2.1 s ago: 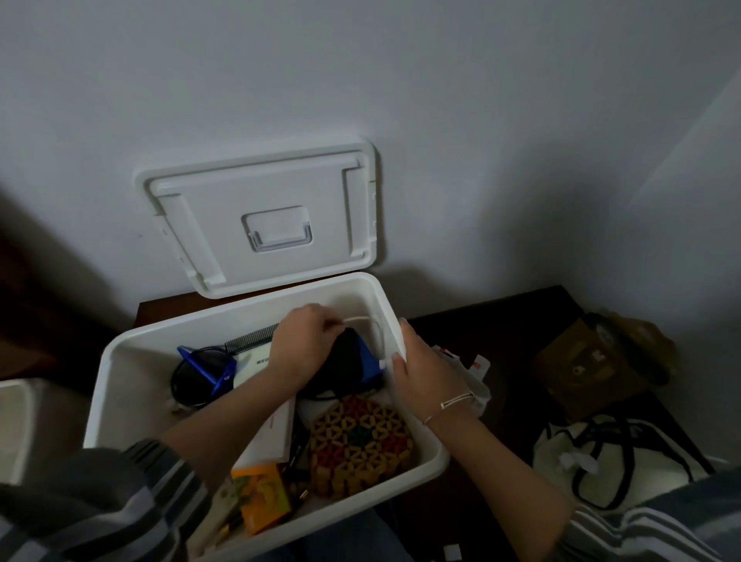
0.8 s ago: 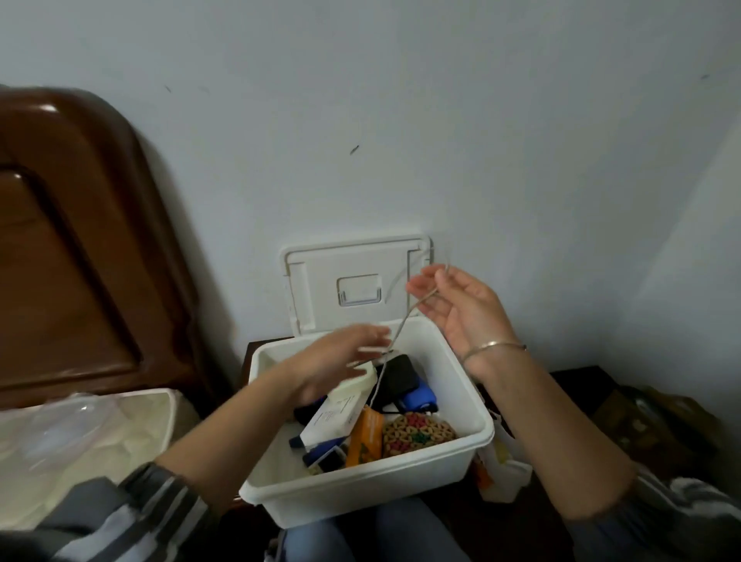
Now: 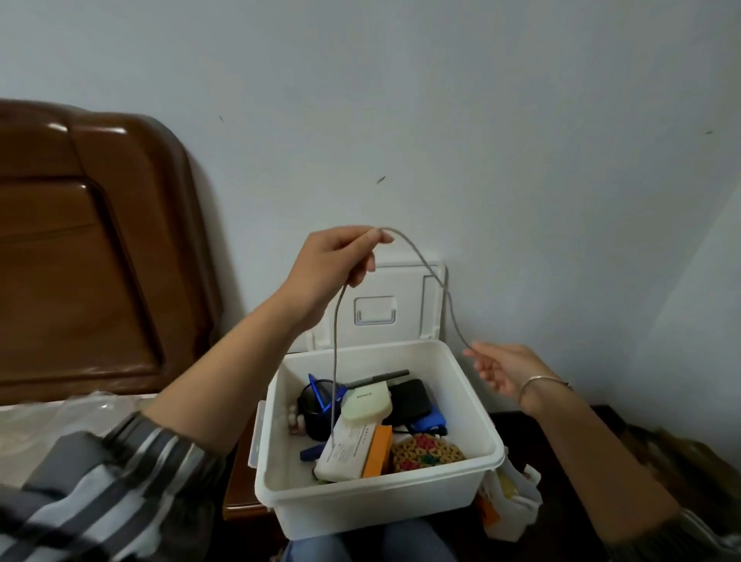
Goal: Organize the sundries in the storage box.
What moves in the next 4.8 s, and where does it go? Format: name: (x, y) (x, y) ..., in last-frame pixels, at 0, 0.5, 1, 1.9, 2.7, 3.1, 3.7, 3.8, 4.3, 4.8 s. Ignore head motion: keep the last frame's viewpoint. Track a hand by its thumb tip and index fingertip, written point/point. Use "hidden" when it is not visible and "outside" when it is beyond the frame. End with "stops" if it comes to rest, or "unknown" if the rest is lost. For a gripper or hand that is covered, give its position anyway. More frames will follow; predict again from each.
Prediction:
white charging cable: (419, 251) (413, 217) (393, 170) (361, 310) (350, 326) (358, 327) (305, 321) (307, 325) (365, 310) (379, 332)
left hand: (375, 232)/(391, 240) (371, 188)/(391, 197) (341, 262)/(360, 267) (323, 315)/(328, 334) (314, 319)/(321, 338) (329, 297)/(331, 320) (200, 282)/(213, 296) (206, 284)/(218, 297) (324, 322)/(338, 347) (328, 350)/(330, 375)
right hand: (471, 344)/(465, 358) (425, 327)/(426, 314) (403, 212)/(389, 229) (471, 304)/(497, 281) (418, 324)/(405, 327) (360, 354)/(351, 336) (386, 361)/(379, 378) (387, 368)/(383, 381) (380, 328)/(370, 329) (429, 317)/(421, 319)

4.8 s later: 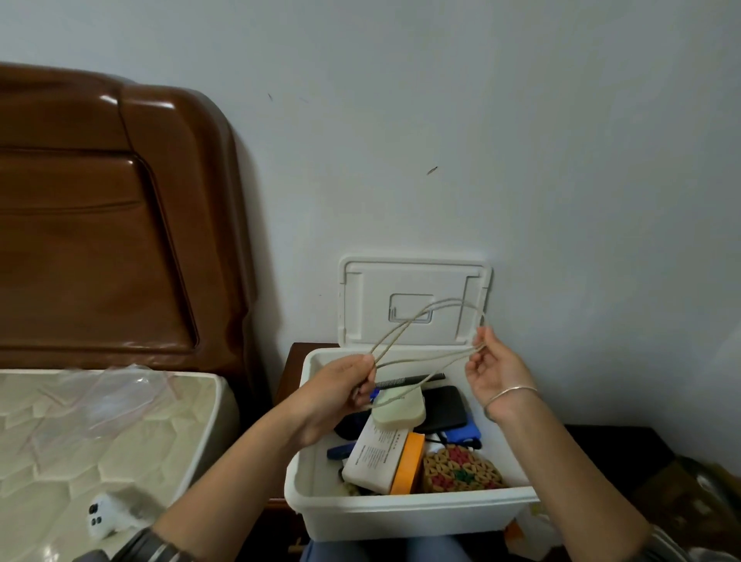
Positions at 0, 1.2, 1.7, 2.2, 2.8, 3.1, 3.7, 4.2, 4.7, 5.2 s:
white charging cable: (428, 342) (427, 370) (411, 398) (395, 394) (384, 385) (380, 395) (377, 400) (351, 384) (357, 381) (347, 397)
left hand: (372, 357)/(374, 386) (417, 393)/(420, 417) (377, 386)/(364, 418) (368, 364)/(359, 398) (403, 408)/(384, 429) (378, 409)/(377, 425) (370, 425)/(364, 425) (306, 391)/(288, 378) (304, 393)/(298, 385) (303, 393)/(298, 386)
right hand: (484, 329)/(476, 331) (464, 300)/(492, 319) (461, 373)/(471, 381) (390, 400)/(405, 410) (392, 374)/(382, 382) (391, 384)/(381, 391) (362, 393)/(378, 407) (356, 358)/(365, 366) (360, 360)/(367, 367) (334, 380)/(348, 381)

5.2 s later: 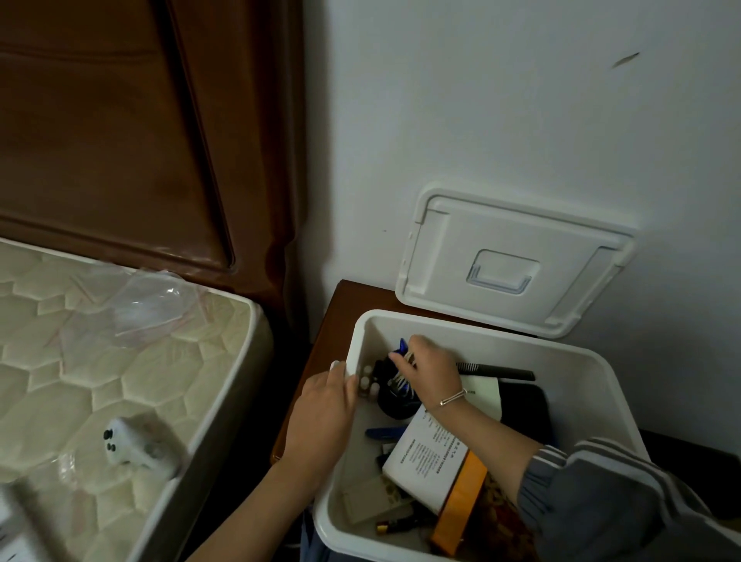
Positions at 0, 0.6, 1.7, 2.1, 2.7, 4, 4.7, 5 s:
cream rounded charger case: (479, 397) (479, 397) (479, 397) (479, 397) (466, 398) (461, 404) stops
left hand: (351, 372)/(344, 355) (352, 372)/(349, 359) (348, 376)/(348, 370) (438, 428)/(433, 397) (468, 407)/(435, 410) (476, 481)/(411, 405) (433, 454)/(425, 455) (421, 453)/(422, 455)
right hand: (390, 351)/(407, 356) (390, 380)/(404, 366) (624, 448)/(649, 418) (617, 463)/(635, 415) (628, 481)/(639, 419) (623, 481)/(639, 418) (521, 489)/(498, 454) (493, 460)/(478, 446)

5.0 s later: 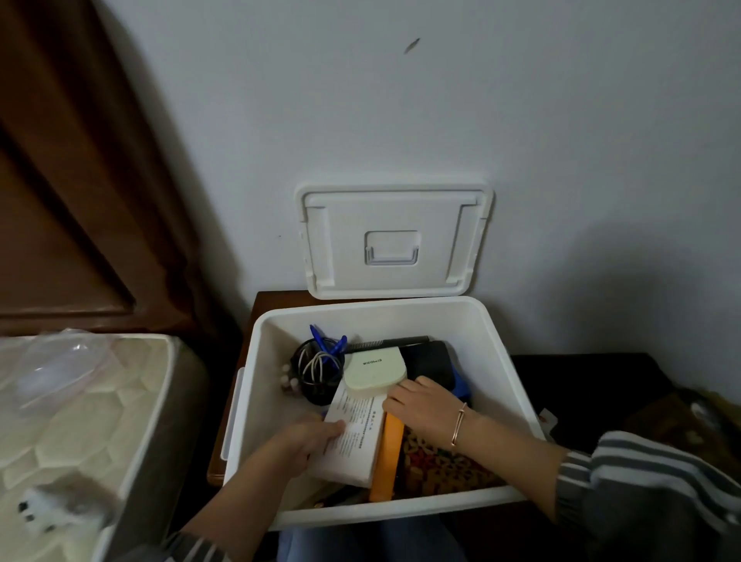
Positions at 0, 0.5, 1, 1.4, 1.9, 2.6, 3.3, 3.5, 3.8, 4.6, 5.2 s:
white printed carton: (352, 435) (357, 436) (328, 444) (347, 415) (308, 409) (318, 411) (319, 411) (317, 412) (313, 417) (344, 452) (347, 466)
orange carton: (388, 455) (400, 449) (468, 403) (419, 374) (452, 398) (438, 421) (438, 421) (438, 421) (438, 421) (438, 421) (430, 409)
black power bank: (428, 362) (428, 362) (428, 362) (428, 362) (428, 362) (423, 366) (431, 362) (459, 352) (352, 370) (290, 405) (299, 413)
left hand: (342, 428)/(345, 430) (346, 434)/(349, 439) (319, 433)/(323, 427) (334, 427)/(339, 411) (296, 417)/(290, 396) (304, 417)/(298, 397) (303, 418)/(298, 402) (305, 421)/(298, 404) (305, 423)/(306, 396) (296, 417)/(301, 388) (307, 429)/(304, 393)
right hand: (404, 414)/(389, 405) (426, 428)/(405, 420) (498, 378)/(496, 359) (462, 376)/(450, 382) (490, 392)/(490, 388) (435, 368)/(453, 366) (451, 352)/(461, 359) (484, 345)/(496, 344) (389, 398)/(384, 388) (398, 401)/(410, 410) (448, 425)/(444, 393)

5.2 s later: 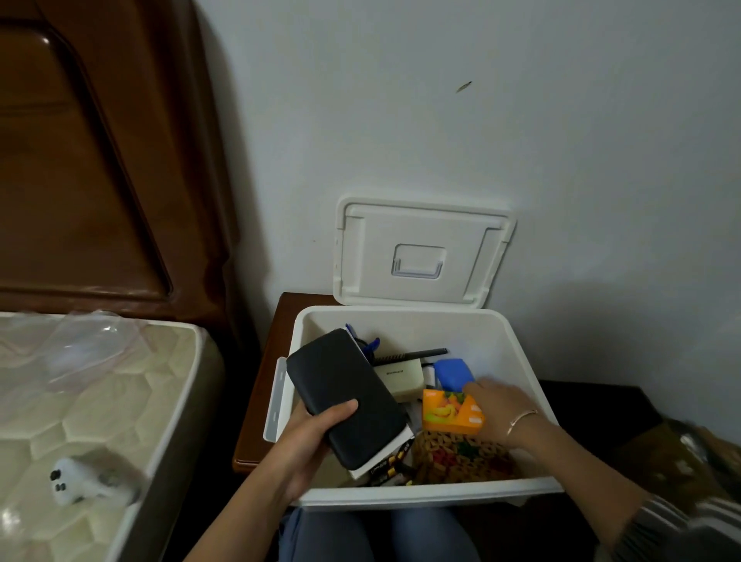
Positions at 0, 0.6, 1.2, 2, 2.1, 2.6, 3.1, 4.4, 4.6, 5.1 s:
white printed carton: (383, 453) (357, 475) (352, 445) (315, 441) (316, 442) (320, 446) (313, 438) (305, 443) (311, 437) (329, 451)
orange carton: (453, 411) (350, 370) (341, 362) (287, 363) (289, 366) (288, 371) (272, 371) (290, 362) (325, 351) (332, 368)
black power bank: (346, 397) (330, 411) (342, 402) (323, 379) (325, 381) (322, 385) (309, 384) (321, 380) (324, 375) (338, 389)
cream rectangular power strip: hidden hidden hidden (334, 463) (335, 464) (441, 398) (451, 407) (488, 405) stops
blue stapler: hidden hidden hidden (372, 406) (372, 406) (372, 406) (372, 406) (385, 400) (435, 387) (455, 387)
left hand: (359, 410)/(347, 381) (334, 376)/(352, 371) (344, 354)/(336, 348) (282, 362)/(297, 364) (286, 363)/(299, 364) (281, 370)/(298, 370) (265, 368)/(282, 369) (290, 356)/(289, 354) (333, 343)/(311, 332) (336, 360)/(320, 350)
right hand: (471, 427)/(467, 397) (340, 390)/(374, 345) (360, 361)/(355, 335) (355, 455)/(348, 445) (356, 455)/(344, 440) (455, 423)/(456, 399) (470, 432)/(469, 405) (383, 424)/(377, 391) (419, 406)/(419, 377) (455, 408)/(462, 389)

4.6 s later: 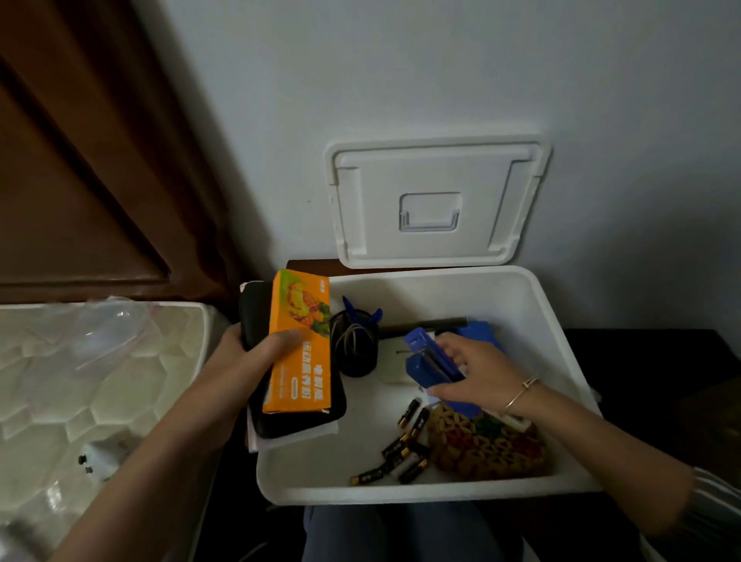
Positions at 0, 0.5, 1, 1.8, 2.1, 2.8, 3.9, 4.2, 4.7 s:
white printed carton: (293, 437) (320, 447) (303, 452) (263, 396) (290, 350) (312, 385) (304, 391) stops
orange carton: (299, 342) (313, 357) (292, 368) (318, 380) (345, 395) (352, 432) (355, 450) (352, 454) (350, 458)
black power bank: (289, 377) (310, 387) (295, 396) (285, 389) (317, 378) (331, 403) (322, 425) stops
blue stapler: (440, 371) (473, 360) (494, 376) stops
black and gold battery: (367, 476) (367, 476) (367, 476) (402, 400) (502, 339) (508, 337) (513, 336) (511, 336) (505, 340)
left hand: (299, 337)/(290, 317) (313, 352)/(302, 336) (288, 360)/(277, 346) (320, 367)/(273, 349) (354, 375)/(285, 336) (360, 421)/(300, 382) (362, 462)/(367, 413) (374, 467)/(362, 409) (362, 463)/(365, 411)
right hand: (426, 389)/(426, 355) (474, 382)/(483, 360) (401, 442)/(381, 401) (399, 403)/(407, 399) (502, 355)/(511, 351) (503, 342)/(514, 343) (509, 340)/(518, 342) (508, 343)/(517, 344) (504, 349)/(510, 346)

